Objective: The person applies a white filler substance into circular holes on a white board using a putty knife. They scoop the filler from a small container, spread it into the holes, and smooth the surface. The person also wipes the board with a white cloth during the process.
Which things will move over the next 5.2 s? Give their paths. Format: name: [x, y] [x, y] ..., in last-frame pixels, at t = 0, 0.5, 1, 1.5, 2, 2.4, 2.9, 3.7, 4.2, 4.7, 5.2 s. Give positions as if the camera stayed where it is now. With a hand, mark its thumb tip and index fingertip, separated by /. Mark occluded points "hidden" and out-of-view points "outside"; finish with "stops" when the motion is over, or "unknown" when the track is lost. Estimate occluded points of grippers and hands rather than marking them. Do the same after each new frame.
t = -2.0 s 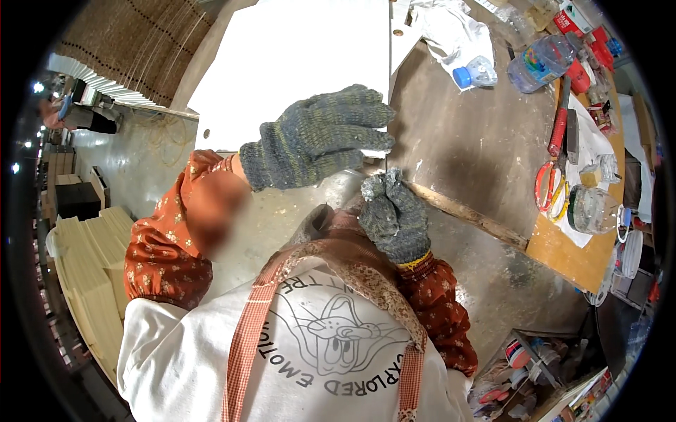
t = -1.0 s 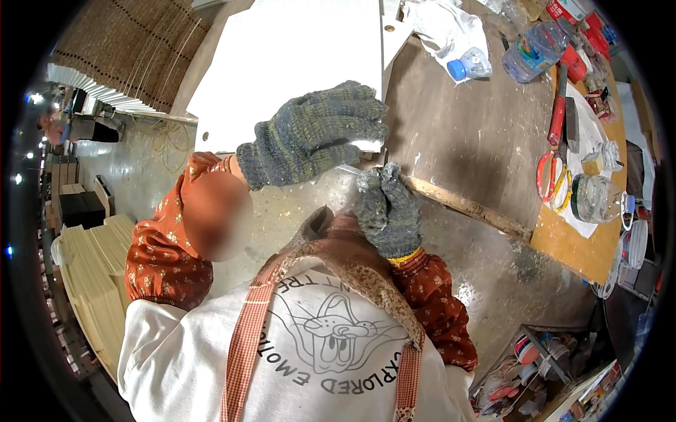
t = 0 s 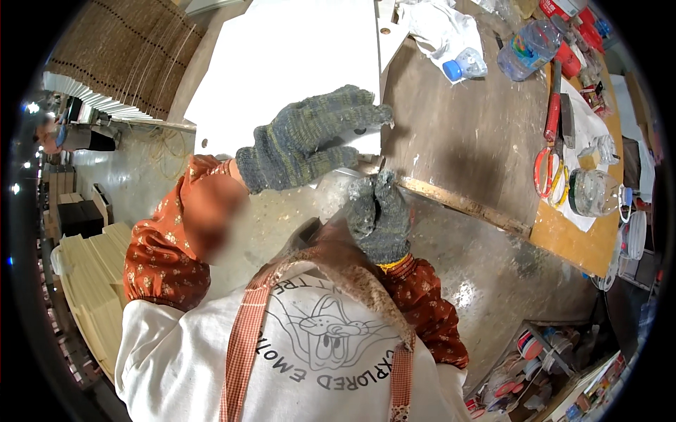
small metal scraper blade: [381, 166] [372, 163] [344, 163] [347, 184] [364, 188] [367, 189] [364, 193] [381, 187] [394, 183] [384, 192] [379, 190]
left hand: [361, 155]/[390, 119] [356, 154]/[386, 118] [388, 134]/[418, 110] [386, 147]/[416, 127] [384, 149]/[411, 123] [380, 148]/[405, 127] [381, 147]/[410, 129] [387, 147]/[420, 124] [384, 155]/[414, 134] [383, 152]/[417, 137] [388, 160]/[423, 131]
right hand: [370, 191]/[357, 182] [370, 177]/[363, 174] [361, 188]/[348, 170] [347, 205]/[354, 186] [366, 204]/[369, 187] [369, 203]/[376, 191] [376, 202]/[376, 193] [385, 219]/[382, 187] [390, 219]/[388, 191] [391, 235]/[382, 200] [382, 231]/[379, 200]

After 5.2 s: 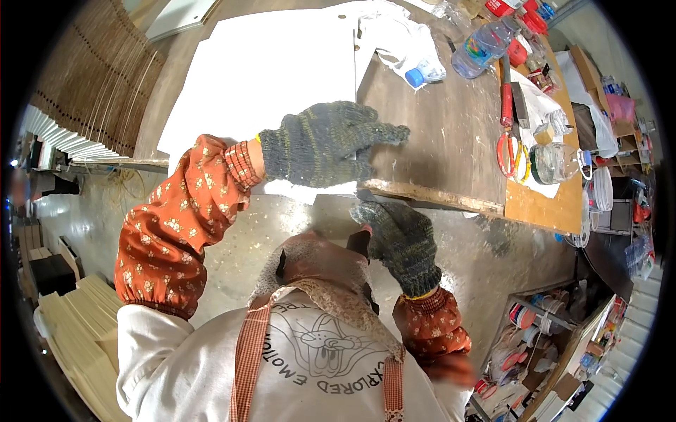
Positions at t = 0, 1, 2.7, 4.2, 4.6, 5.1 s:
small metal scraper blade: [364, 197] [368, 199] [364, 202] [361, 193] [350, 196] [355, 200]
left hand: [372, 168]/[400, 136] [375, 177]/[403, 132] [369, 166]/[405, 131] [377, 160]/[408, 127] [375, 163]/[406, 128] [369, 161]/[397, 123]
right hand: [374, 235]/[368, 206] [368, 234]/[368, 210] [371, 223]/[367, 205] [366, 212]/[365, 191] [345, 217]/[350, 196] [353, 215]/[354, 196]

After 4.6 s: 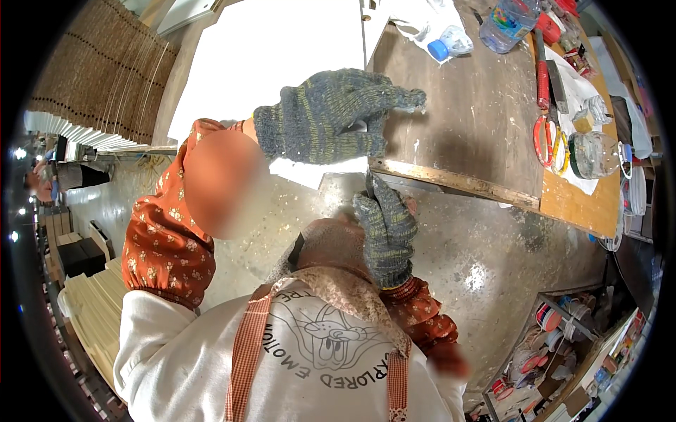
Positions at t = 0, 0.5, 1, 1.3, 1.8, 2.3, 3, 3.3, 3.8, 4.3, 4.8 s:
small metal scraper blade: [370, 179] [375, 184] [373, 177] [379, 181] [386, 180] [384, 180] [380, 181] [380, 183] [370, 185] [385, 185] [382, 178]
left hand: [391, 143]/[426, 103] [386, 141]/[417, 99] [391, 147]/[427, 100] [395, 144]/[428, 102] [392, 143]/[424, 104] [383, 152]/[414, 107] [392, 147]/[422, 102] [392, 145]/[423, 103] [388, 143]/[422, 108] [380, 149]/[411, 120] [384, 144]/[415, 119]
right hand: [363, 202]/[371, 179] [371, 201]/[374, 180] [404, 199]/[375, 175] [380, 203]/[379, 181] [394, 214]/[390, 195] [397, 214]/[393, 191] [370, 203]/[360, 193] [371, 200]/[359, 195] [373, 212]/[369, 191] [384, 215]/[389, 183] [394, 213]/[391, 181]

